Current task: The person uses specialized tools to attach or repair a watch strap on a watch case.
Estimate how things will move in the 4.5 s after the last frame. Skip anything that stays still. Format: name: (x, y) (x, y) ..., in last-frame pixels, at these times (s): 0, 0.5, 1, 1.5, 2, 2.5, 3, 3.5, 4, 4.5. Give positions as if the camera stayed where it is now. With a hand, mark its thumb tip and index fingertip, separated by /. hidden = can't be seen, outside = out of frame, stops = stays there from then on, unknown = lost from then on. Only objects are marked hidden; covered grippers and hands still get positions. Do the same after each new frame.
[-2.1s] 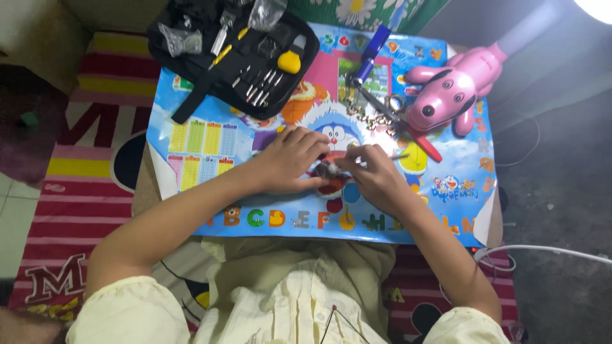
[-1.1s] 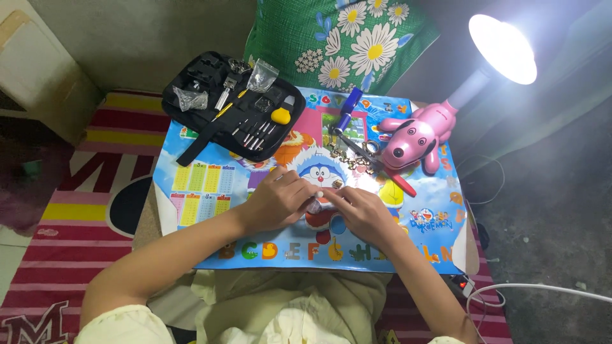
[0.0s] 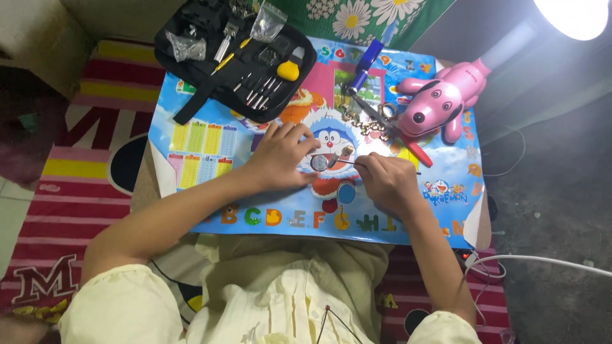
small metal watchmaker's hammer: (348, 162) (338, 167) (338, 160) (336, 166) (338, 158) (341, 159) (352, 156) (335, 167) (336, 167) (340, 161)
left hand: (327, 177)/(314, 146) (320, 178)/(318, 155) (318, 171)/(316, 154) (316, 170)/(315, 154) (316, 171)/(313, 154) (323, 170)/(317, 157) (315, 176)/(309, 163) (315, 176)/(316, 157) (316, 175)/(316, 158) (320, 174)/(316, 157)
right hand: (358, 160)/(359, 162) (351, 161)/(350, 160) (347, 162)/(347, 159) (343, 165)/(345, 161) (348, 161)/(347, 155) (347, 161)/(347, 159) (359, 159)/(352, 157) (344, 167)/(345, 164) (346, 167)/(347, 165) (347, 166)/(345, 160)

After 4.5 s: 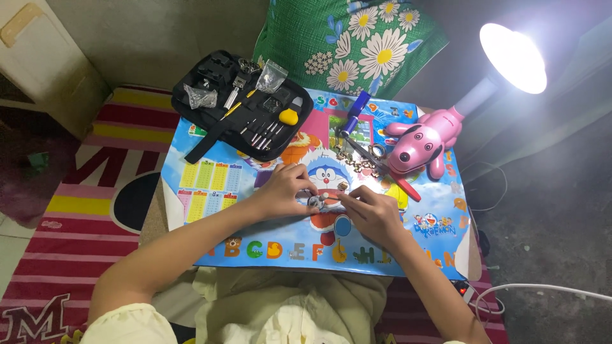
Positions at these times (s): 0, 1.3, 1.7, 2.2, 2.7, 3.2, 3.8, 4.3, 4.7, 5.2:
small metal watchmaker's hammer: (337, 198) (349, 188) (352, 185) (347, 192) (352, 188) (353, 188) (339, 213) (340, 204) (337, 209) (330, 213)
round silver watch case: (315, 204) (318, 202) (315, 205) (319, 203) (321, 216) (313, 215) (314, 220) (313, 221) (312, 219) (313, 216)
left hand: (319, 210)/(314, 194) (320, 215)/(315, 193) (321, 215)/(313, 196) (324, 210)/(318, 194) (316, 210)/(311, 203) (321, 220)/(312, 212) (314, 232)/(315, 210) (313, 230)/(311, 212) (305, 228)/(316, 210) (316, 229)/(316, 200)
right hand: (344, 202)/(342, 196) (355, 190)/(349, 186) (362, 186)/(358, 182) (357, 192)/(352, 189) (363, 188)/(358, 183) (364, 189)/(358, 184) (345, 209)/(342, 208) (344, 204)/(342, 201) (341, 210)/(338, 206) (338, 211)/(335, 206)

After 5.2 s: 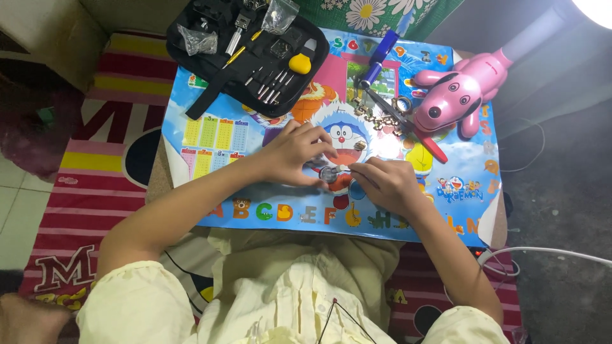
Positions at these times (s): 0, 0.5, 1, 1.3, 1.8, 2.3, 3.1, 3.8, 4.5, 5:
small metal watchmaker's hammer: (346, 172) (340, 174) (345, 169) (344, 170) (345, 171) (352, 164) (453, 110) (462, 107) (351, 158) (349, 154)
round silver watch case: (327, 175) (324, 173) (326, 174) (328, 172) (328, 173) (333, 171) (331, 166) (335, 161) (338, 157) (334, 156)
left hand: (330, 189)/(331, 159) (325, 182)/(324, 163) (324, 181)/(325, 164) (326, 180)/(328, 164) (328, 180)/(328, 163) (330, 179)/(331, 164) (327, 178)/(332, 155) (334, 169)/(332, 152) (336, 165)/(332, 147) (330, 164)/(332, 148)
right hand: (355, 170)/(352, 165) (350, 171)/(345, 169) (353, 172)/(343, 163) (352, 174)/(339, 163) (353, 173)/(341, 163) (362, 165)/(350, 154) (454, 123)/(456, 111) (463, 119)/(463, 105) (363, 160)/(354, 153) (357, 163)/(349, 151)

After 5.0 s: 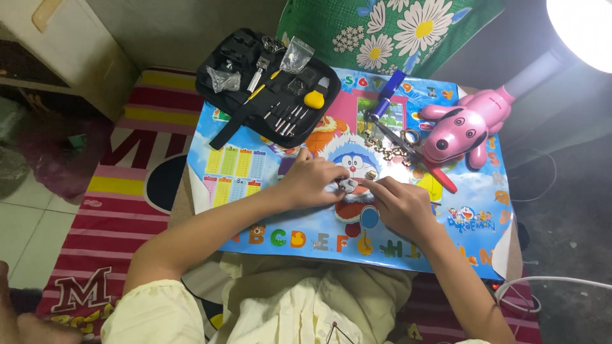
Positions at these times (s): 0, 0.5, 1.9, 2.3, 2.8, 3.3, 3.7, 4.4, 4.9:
small metal watchmaker's hammer: (361, 184) (358, 190) (352, 184) (356, 184) (353, 185) (356, 185) (384, 161) (352, 187) (353, 188)
right hand: (369, 193)/(361, 181) (365, 199)/(360, 187) (358, 190)/(359, 182) (361, 186)/(363, 183) (363, 187)/(363, 187) (361, 186)/(361, 191) (390, 165)/(388, 167) (360, 191)/(358, 188) (358, 194)/(359, 188)

